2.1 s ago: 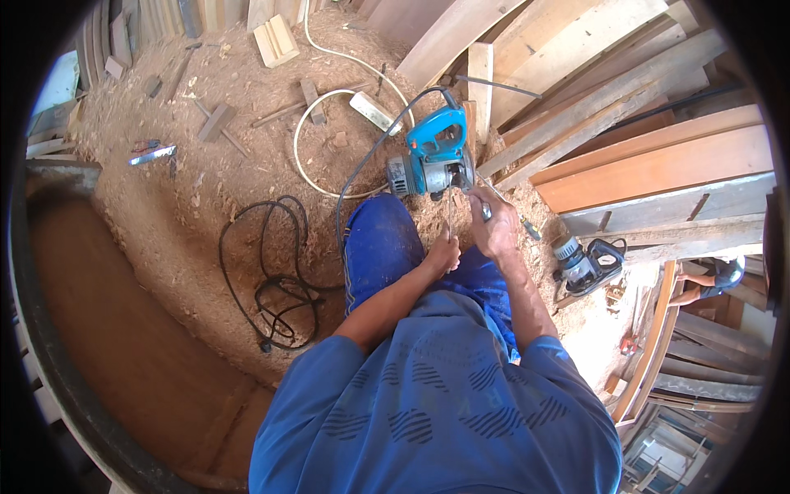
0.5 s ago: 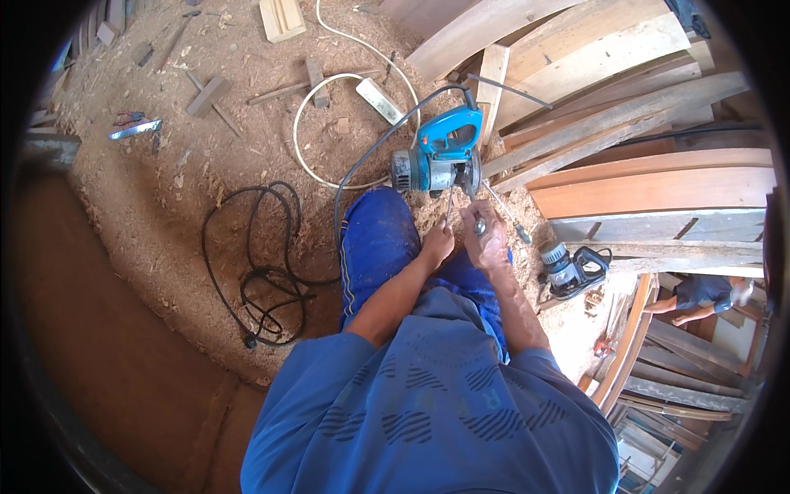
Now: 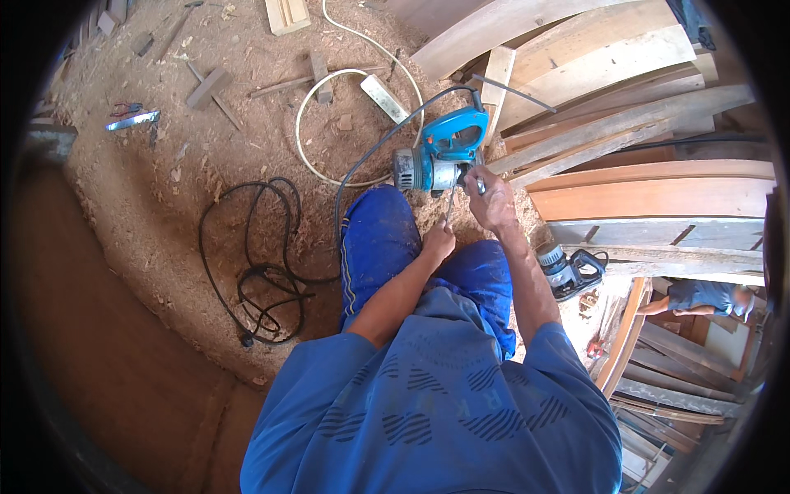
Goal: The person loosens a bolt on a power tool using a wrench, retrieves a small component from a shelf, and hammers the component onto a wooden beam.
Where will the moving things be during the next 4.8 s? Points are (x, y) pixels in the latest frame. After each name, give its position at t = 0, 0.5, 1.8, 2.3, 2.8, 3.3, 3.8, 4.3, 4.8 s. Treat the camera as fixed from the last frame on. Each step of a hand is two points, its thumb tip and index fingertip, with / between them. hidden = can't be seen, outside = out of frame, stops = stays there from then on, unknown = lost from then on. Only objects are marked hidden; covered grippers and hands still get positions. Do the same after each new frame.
silver combination wrench: (478, 182) (463, 183) (458, 208) (458, 214) (450, 209) (491, 231) (492, 215) (497, 221) (471, 249)
left hand: (447, 225)/(441, 215) (444, 227)/(442, 219) (442, 222)/(451, 220) (442, 222)/(446, 227) (452, 202)/(454, 208) (443, 234)/(446, 226) (438, 236)/(442, 228) (454, 229)/(451, 212) (455, 196)/(457, 187)
right hand: (473, 179)/(474, 180) (455, 180)/(459, 178) (451, 217)/(447, 214) (450, 237)/(455, 227) (441, 227)/(443, 234) (498, 266)/(493, 256) (489, 218)/(486, 221) (498, 229)/(495, 226) (474, 269)/(467, 257)

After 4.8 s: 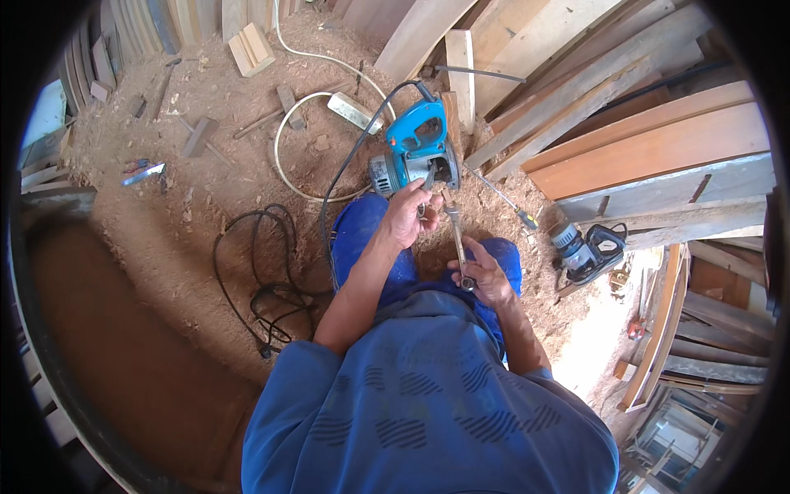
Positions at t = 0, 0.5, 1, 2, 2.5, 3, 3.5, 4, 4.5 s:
silver combination wrench: (459, 243) (452, 210) (445, 208) (483, 218) (445, 198) (451, 178) (438, 159) (428, 204) (446, 209)
thin flat metal wrench: (426, 189) (429, 196) (424, 194) (443, 210) (446, 210) (450, 210) (448, 210) (440, 201) (440, 213)
left hand: (425, 193)/(432, 184) (432, 215)/(427, 193) (427, 200)/(426, 185) (449, 232)/(452, 236) (447, 232)/(450, 235) (447, 244)/(441, 239) (451, 239)/(451, 242) (429, 226)/(443, 232) (429, 227)/(445, 235)
right hand: (464, 263)/(458, 252) (453, 232)/(445, 230) (445, 219)/(439, 215) (501, 231)/(491, 222) (438, 202)/(442, 199) (444, 181)/(446, 179) (438, 169)/(436, 166) (434, 221)/(425, 212) (445, 225)/(447, 214)

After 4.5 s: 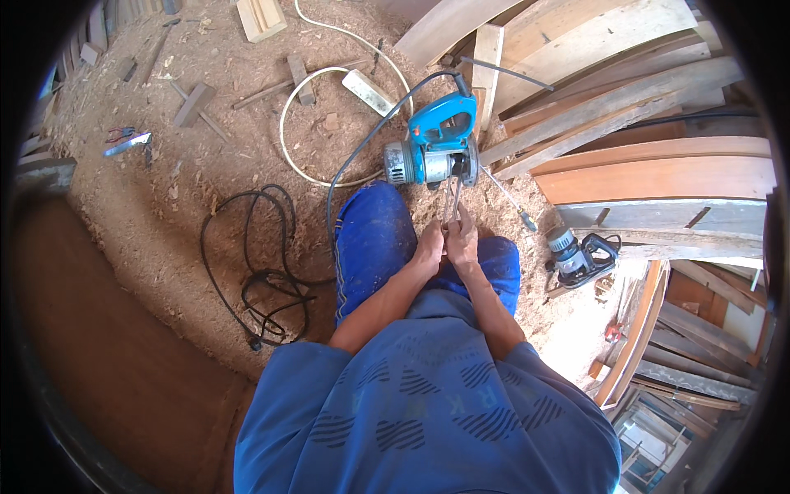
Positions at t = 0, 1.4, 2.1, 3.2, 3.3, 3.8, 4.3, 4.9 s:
silver combination wrench: (456, 204) (437, 238) stops
thin flat metal wrench: (446, 206) (421, 214) (420, 210) stops
small dark router bit: hidden hidden hidden (487, 201) (486, 205) (466, 238) (411, 248) (417, 244)
left hand: (436, 221)/(452, 230) (426, 228)/(425, 233) (427, 228)/(425, 228) (478, 194)/(472, 201) (486, 201)/(479, 212) (469, 243)/(464, 255) (413, 230)/(419, 234) (417, 228)/(422, 232)
right hand: (453, 220)/(455, 208) (457, 162)/(453, 158) (464, 162)/(462, 161) (498, 196)/(492, 201) (496, 204)/(488, 207) (476, 237)/(471, 240) (492, 260)/(500, 250) (506, 253)/(508, 250)

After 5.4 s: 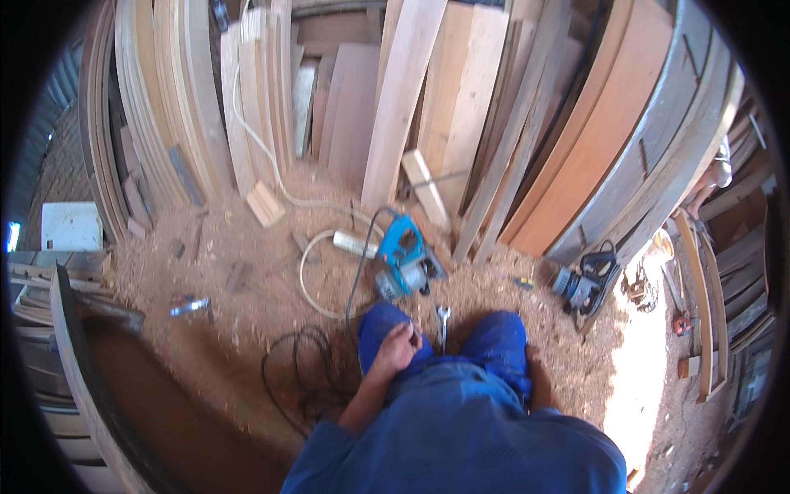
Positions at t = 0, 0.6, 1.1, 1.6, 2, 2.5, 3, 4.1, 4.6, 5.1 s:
left hand: (404, 329)/(411, 327) (400, 327)/(406, 328) (354, 303)/(363, 304) (329, 327)/(322, 324) (422, 285)/(414, 284) (425, 244)/(421, 241) (428, 252)/(425, 250) (434, 256)/(431, 255) (378, 315)/(372, 315) (337, 365)/(333, 363)
right hand: (520, 347)/(519, 349) (492, 329)/(496, 321) (516, 332)/(524, 327) (503, 329)/(507, 332) (457, 296)/(457, 291) (578, 133)/(605, 119) (587, 100)/(616, 100) (582, 115)/(601, 111) (581, 123)/(605, 109) (551, 287)/(553, 292)

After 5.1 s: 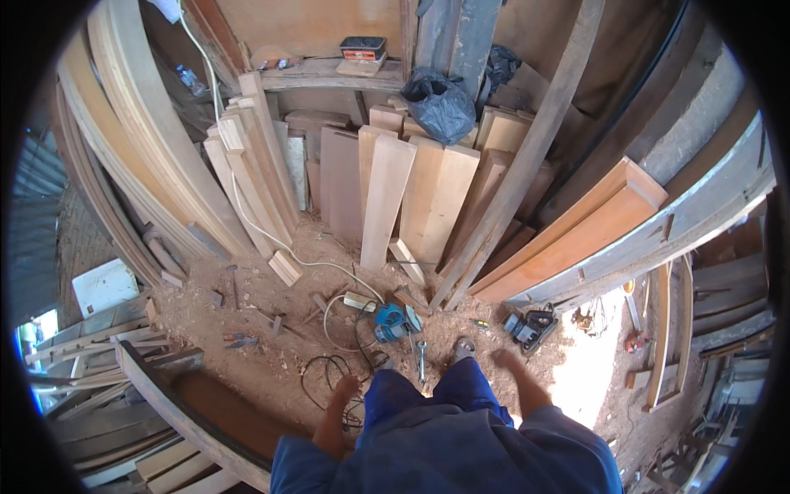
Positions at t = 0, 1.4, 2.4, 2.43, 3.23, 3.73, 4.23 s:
left hand: (356, 391)/(354, 389) (285, 404)/(286, 406) (248, 281)/(253, 283) (249, 285)/(254, 287) (249, 290)/(251, 293) (244, 284)/(248, 287) (223, 244)/(229, 246)
right hand: (487, 351)/(490, 350) (427, 317)/(437, 318) (373, 51)/(384, 50) (370, 53)/(383, 52) (378, 49)/(383, 48) (375, 51)/(387, 52) (294, 37)/(295, 35)

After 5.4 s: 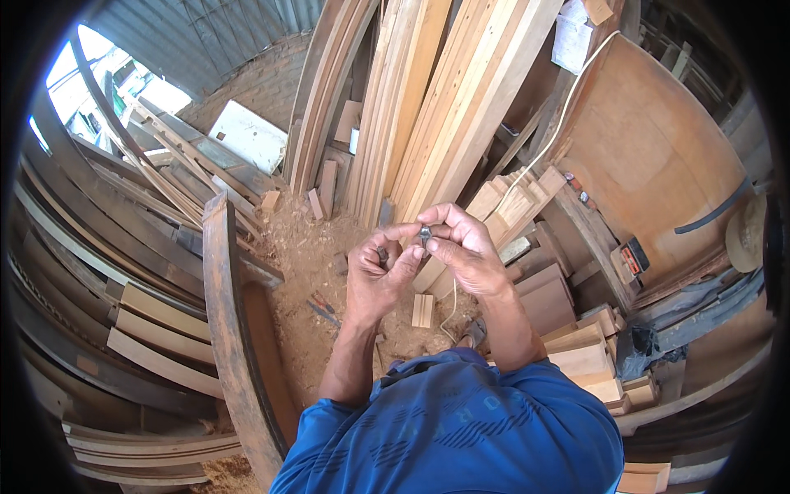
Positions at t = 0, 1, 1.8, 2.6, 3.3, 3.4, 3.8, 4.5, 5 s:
small dark router bit: (383, 256) (374, 256) (367, 268) (355, 321) (375, 368) (386, 371) (399, 381) (379, 377) (383, 377)
small router bit with metal bearing: (425, 233) (410, 239) (410, 247) (377, 310) (384, 359) (394, 361) (405, 373) (385, 370) (389, 367)
hammer with wooden handle: (365, 272) (365, 272) (365, 272) (365, 272) (365, 272) (365, 272) (365, 272) (362, 277) (390, 283)
left hand: (419, 250)/(417, 228) (401, 244)/(404, 231) (393, 258)/(393, 245) (374, 314)/(376, 308) (385, 358)/(385, 359) (394, 362)/(394, 363) (404, 375)/(404, 376) (385, 368)/(386, 371) (387, 369)/(388, 369)
right hand: (430, 242)/(425, 219) (414, 248)/(423, 228) (415, 256)/(417, 241) (381, 318)/(382, 307) (443, 338)/(446, 333) (429, 318)/(431, 317) (401, 284)/(401, 282) (363, 279)/(366, 275) (384, 287)/(384, 286)

